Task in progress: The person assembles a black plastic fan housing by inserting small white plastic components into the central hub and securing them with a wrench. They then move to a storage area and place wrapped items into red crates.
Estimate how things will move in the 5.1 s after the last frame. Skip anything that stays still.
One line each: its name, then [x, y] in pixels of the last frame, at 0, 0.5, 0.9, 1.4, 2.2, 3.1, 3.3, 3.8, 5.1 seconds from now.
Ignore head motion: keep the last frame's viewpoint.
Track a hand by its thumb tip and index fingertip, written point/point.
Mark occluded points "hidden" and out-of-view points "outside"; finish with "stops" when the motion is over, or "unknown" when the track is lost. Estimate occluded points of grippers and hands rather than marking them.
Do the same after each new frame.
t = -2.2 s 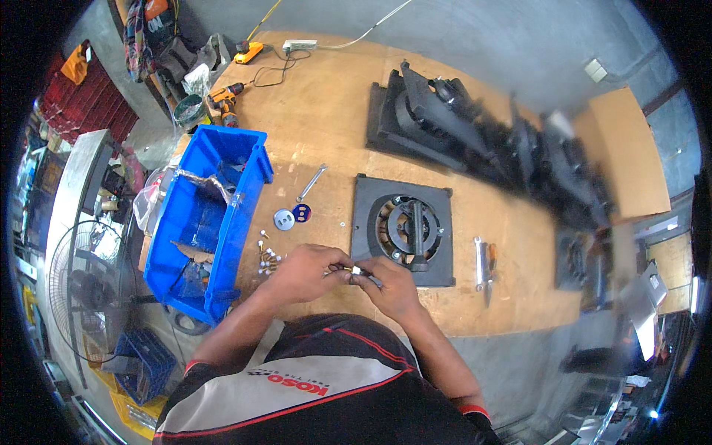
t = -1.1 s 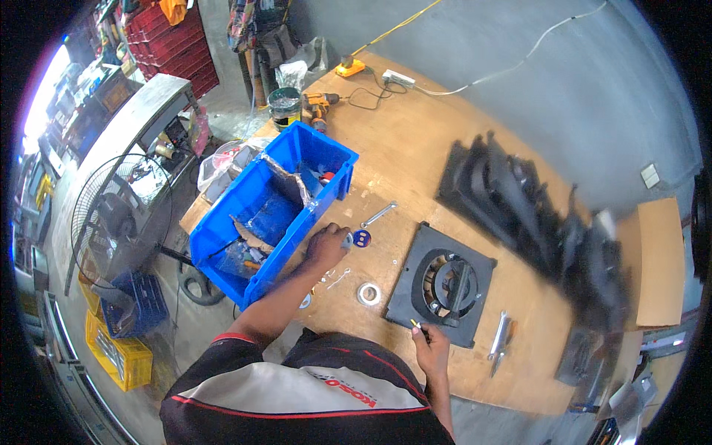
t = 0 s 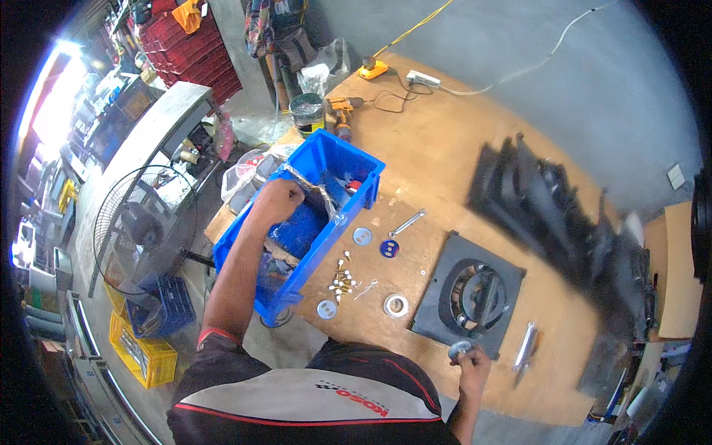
small brass valve fitting: [463, 355] [479, 368] [456, 354] [457, 358] [462, 358] [454, 368] [454, 360] [455, 331] [486, 319]
silver slotted disc: [459, 350] [475, 362] [455, 347] [469, 348] [463, 353] [481, 339] [477, 335] [468, 327] [491, 320]
left hand: [299, 201]/[302, 195] [293, 222]/[296, 221] [385, 266]/[390, 252] [454, 355]/[459, 346] [453, 351]/[453, 343] [469, 339]/[484, 332] [465, 334]/[480, 331] [451, 323]/[476, 324] [478, 321]/[498, 315]
right hand: [457, 355]/[461, 362] [479, 366]/[476, 374] [448, 355]/[452, 357] [442, 350]/[454, 343] [452, 360]/[464, 350] [450, 368]/[455, 362] [450, 359]/[454, 353] [452, 329]/[459, 324] [488, 323]/[478, 322]

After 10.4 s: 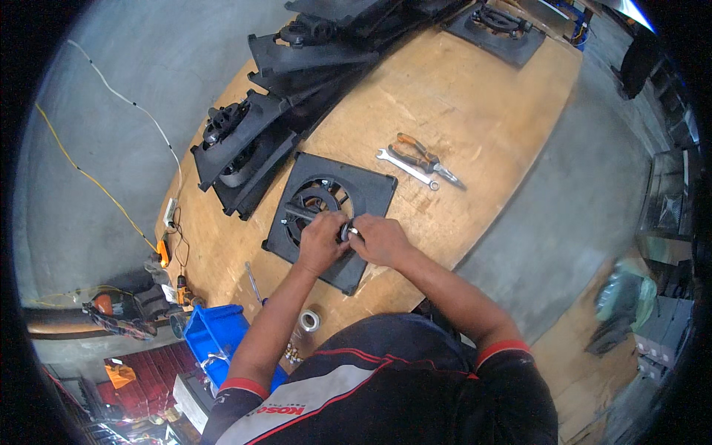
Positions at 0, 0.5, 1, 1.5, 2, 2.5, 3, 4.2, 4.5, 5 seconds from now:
right hand: [351, 232]/[358, 227] [354, 231]/[361, 227] [354, 225]/[357, 230] [356, 225]/[368, 223] [359, 231]/[365, 230] [367, 226]/[365, 226] [358, 223]/[358, 237] [357, 216]/[362, 225] [357, 223]/[365, 226] [367, 219]/[372, 229]

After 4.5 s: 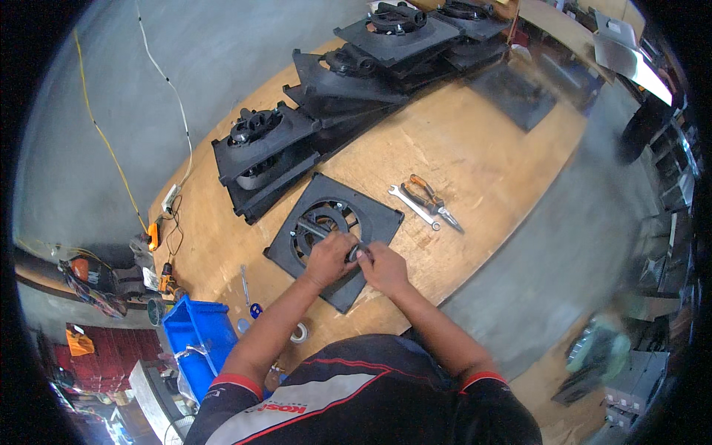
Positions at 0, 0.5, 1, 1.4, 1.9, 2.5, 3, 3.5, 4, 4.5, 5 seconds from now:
black square fan housing: [333, 236] [333, 236] [333, 236] [333, 237] [373, 258] [512, 347] [489, 349] [447, 254] [427, 230] stops
small brass valve fitting: [362, 254] [368, 249] [375, 244] [411, 288] [454, 340] [494, 389] hidden hidden hidden [410, 234] [413, 236]
silver slotted disc: [354, 253] [359, 249] [366, 245] hidden hidden hidden hidden hidden hidden [410, 233] [413, 236]
left hand: [357, 259]/[355, 241] [361, 258]/[359, 240] [363, 256]/[363, 233] [337, 286]/[322, 265] [319, 296]/[306, 283] [463, 241]/[464, 221] [531, 173]/[533, 155] [535, 178]/[534, 154] stops
right hand: [363, 249]/[368, 254] [371, 248]/[372, 258] [373, 240]/[374, 251] [338, 242]/[343, 219] [381, 271]/[377, 240] [513, 361]/[530, 353] [486, 359]/[495, 352] [433, 255]/[427, 251] [402, 215]/[397, 214] [392, 214]/[392, 211] [400, 211]/[399, 209]

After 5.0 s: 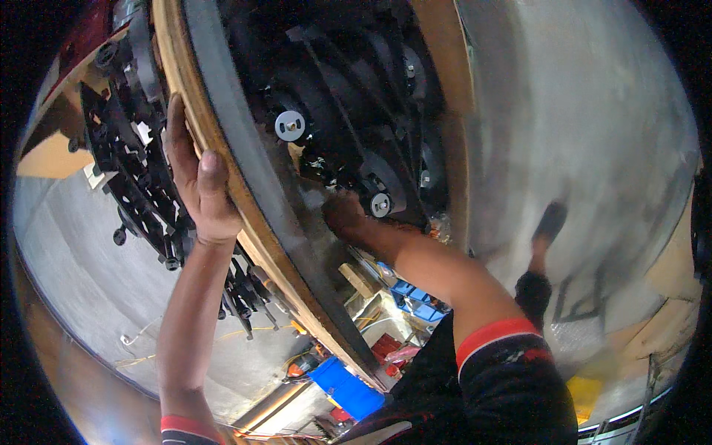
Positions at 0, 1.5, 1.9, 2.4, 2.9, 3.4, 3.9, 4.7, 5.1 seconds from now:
blue plastic parts bin: [346, 389] [346, 389] [346, 389] [368, 370] [381, 372] [439, 395] [466, 408] [591, 381] [592, 408]
dark blue slotted disc: [340, 355] [340, 355] [344, 335] [355, 349] [331, 386] hidden hidden hidden hidden
left hand: [211, 153]/[175, 96] [464, 391]/[463, 382] [452, 398]/[455, 392] [376, 416]/[375, 415] [383, 412]/[383, 411] outside [468, 441]/[474, 440] outside outside
right hand: [331, 220]/[333, 212] [358, 384]/[356, 374] [349, 339]/[343, 330] [360, 352]/[353, 346] [317, 386]/[311, 382] [358, 417]/[359, 415] [401, 441]/[406, 443] [493, 360]/[487, 353] [524, 427]/[524, 422]

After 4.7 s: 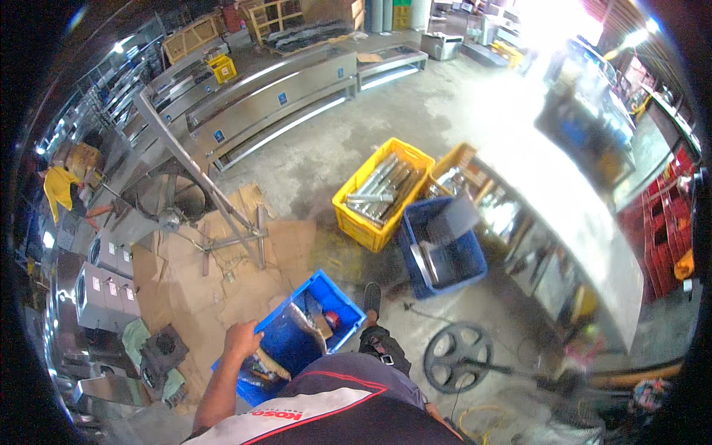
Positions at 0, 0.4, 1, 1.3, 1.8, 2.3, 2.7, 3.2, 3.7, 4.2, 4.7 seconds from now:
blue plastic parts bin: [291, 337] [291, 249] [283, 149] [281, 120] [315, 97] [386, 70] [446, 70] [492, 85] [531, 111] [554, 134] [571, 160]
left hand: [263, 335]/[256, 329] [258, 240]/[253, 237] [261, 134]/[257, 134] [262, 111]/[258, 111] [293, 88]/[292, 85] [370, 61]/[371, 60] [435, 61]/[437, 60] [483, 75]/[484, 74] [525, 99]/[527, 98] [548, 119]/[548, 120] [569, 146]/[568, 146]
right hand: [412, 403]/[418, 408] [425, 214]/[428, 218] [402, 243]/[403, 252] [349, 195]/[341, 205] [374, 142]/[361, 143] [405, 111]/[390, 118] [429, 126]/[423, 132] [503, 136]/[500, 141] [516, 151]/[511, 154] [562, 190]/[559, 192] [591, 209]/[588, 211]

